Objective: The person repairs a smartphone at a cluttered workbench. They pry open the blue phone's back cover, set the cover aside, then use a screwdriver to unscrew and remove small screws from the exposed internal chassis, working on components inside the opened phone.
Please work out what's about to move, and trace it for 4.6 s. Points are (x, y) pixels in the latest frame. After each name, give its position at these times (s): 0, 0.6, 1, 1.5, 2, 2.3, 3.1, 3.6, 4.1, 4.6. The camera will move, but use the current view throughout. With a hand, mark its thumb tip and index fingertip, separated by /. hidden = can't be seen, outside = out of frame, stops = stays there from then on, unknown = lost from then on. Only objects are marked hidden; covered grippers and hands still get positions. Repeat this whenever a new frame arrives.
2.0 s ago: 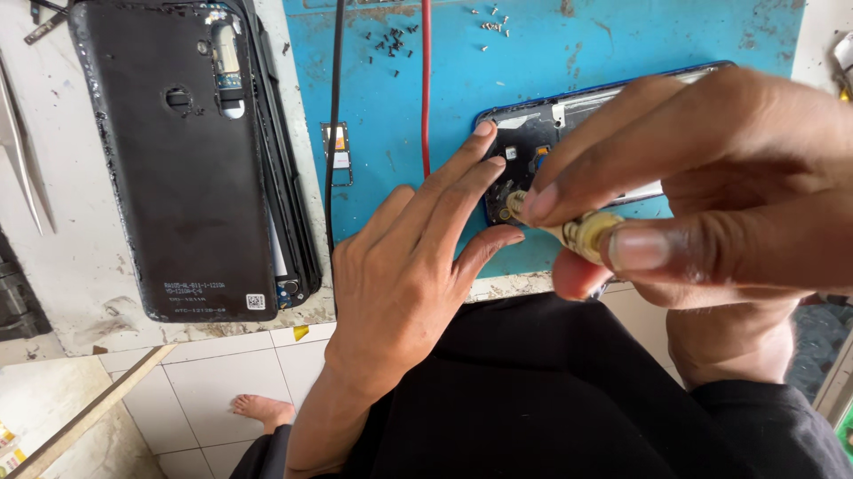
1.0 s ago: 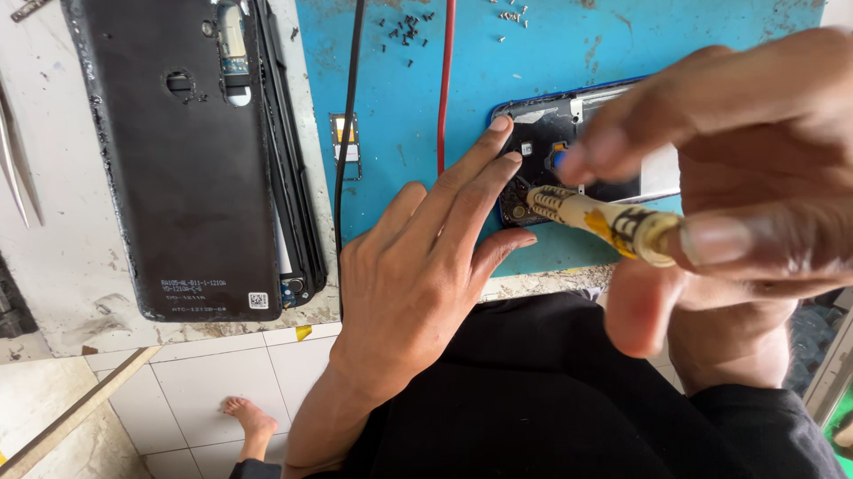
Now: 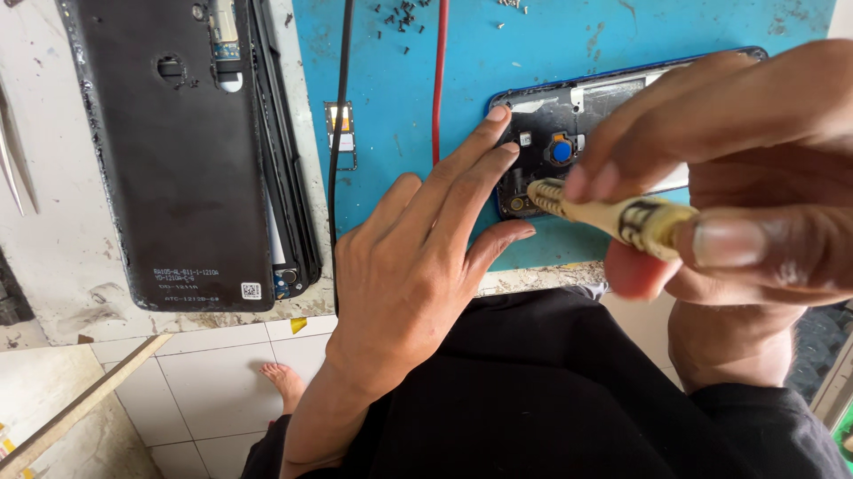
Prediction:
cream-handled screwdriver: (606, 213) (724, 136) (724, 150) (667, 190) (687, 172) (749, 131) (794, 151) (668, 175) (590, 239) (579, 245)
left hand: (528, 228)/(500, 147) (508, 226)/(499, 212) (490, 226)/(501, 217) (482, 242)/(501, 223) (511, 228)/(494, 206) (487, 210)/(495, 195) (480, 175)/(515, 122) (458, 207)/(497, 158) (533, 260)/(555, 154) (555, 252)/(531, 117)
right hand: (656, 275)/(637, 212) (649, 150)/(655, 129) (663, 172)/(672, 137) (584, 233)/(580, 168) (619, 182)/(645, 158) (775, 148)/(767, 100) (720, 163)/(748, 126) (599, 191)/(623, 137) (648, 285)/(605, 225) (572, 254)/(532, 208)

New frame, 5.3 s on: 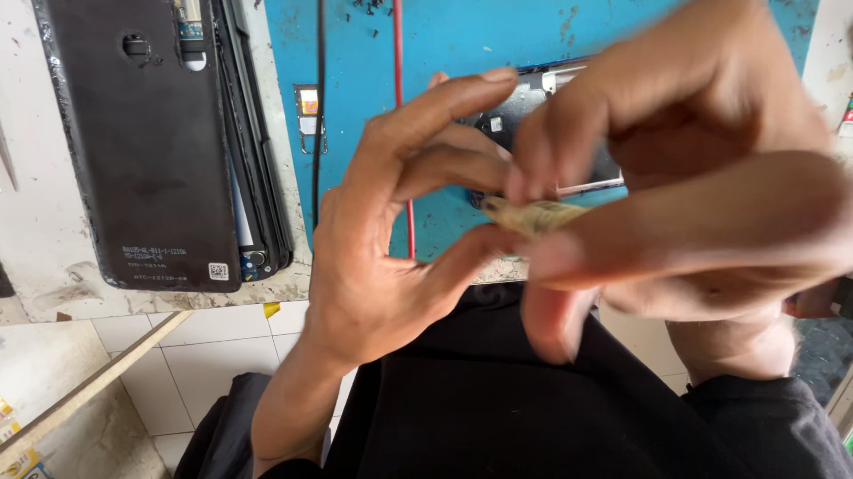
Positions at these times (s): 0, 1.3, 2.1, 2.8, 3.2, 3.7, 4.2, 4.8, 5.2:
cream-handled screwdriver: (536, 217) (549, 210) (547, 229) (549, 239) (577, 209) (608, 181) (694, 173) (702, 160) (695, 158)
left hand: (534, 254)/(473, 98) (507, 231)/(482, 115) (494, 226)/(482, 119) (504, 228)/(485, 119) (504, 225)/(479, 117) (481, 215)/(468, 185) (461, 204)/(471, 187) (450, 221)/(467, 192) (439, 212)/(441, 187)
right hand: (582, 256)/(560, 214) (537, 252)/(486, 192) (521, 230)/(528, 183) (519, 303)/(542, 286) (577, 238)/(574, 219) (595, 195)/(638, 133) (658, 187)/(831, 95) (663, 174)/(818, 71) (651, 166)/(828, 62)

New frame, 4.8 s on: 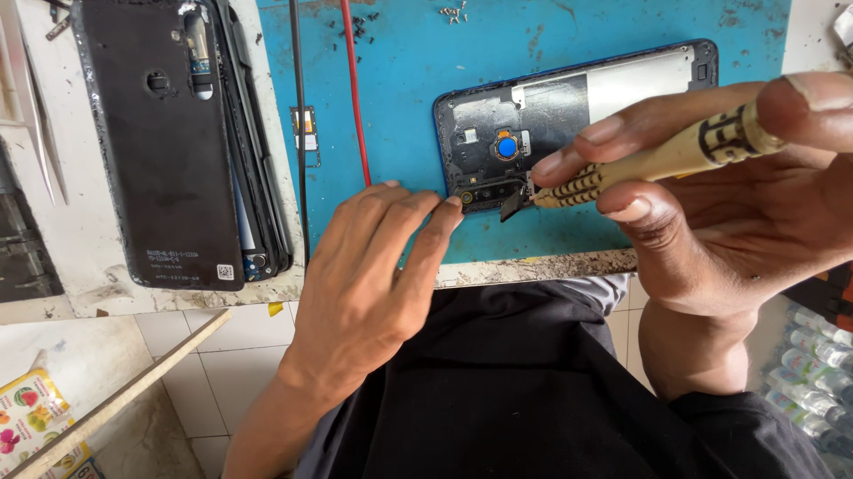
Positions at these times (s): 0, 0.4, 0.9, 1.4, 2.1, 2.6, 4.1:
cream-handled screwdriver: (646, 164) (632, 162) (599, 148) (699, 128) outside outside (824, 51)
blue smartphone with exposed chassis: (576, 126) (576, 126) (576, 126) (576, 126) (576, 126) (576, 126) (587, 223)
left hand: (437, 228)/(450, 200) (428, 220)/(428, 196) (470, 297)/(437, 272) (477, 214)/(457, 195) (429, 41)/(436, 1) (411, 42)/(412, 25) (533, 266)/(540, 206)
right hand: (631, 178)/(743, 77) (615, 171)/(742, 69) (572, 158)/(694, 54) (732, 133)/(727, 86) (827, 148)/outside (803, 79)/outside (652, 229)/(665, 190)

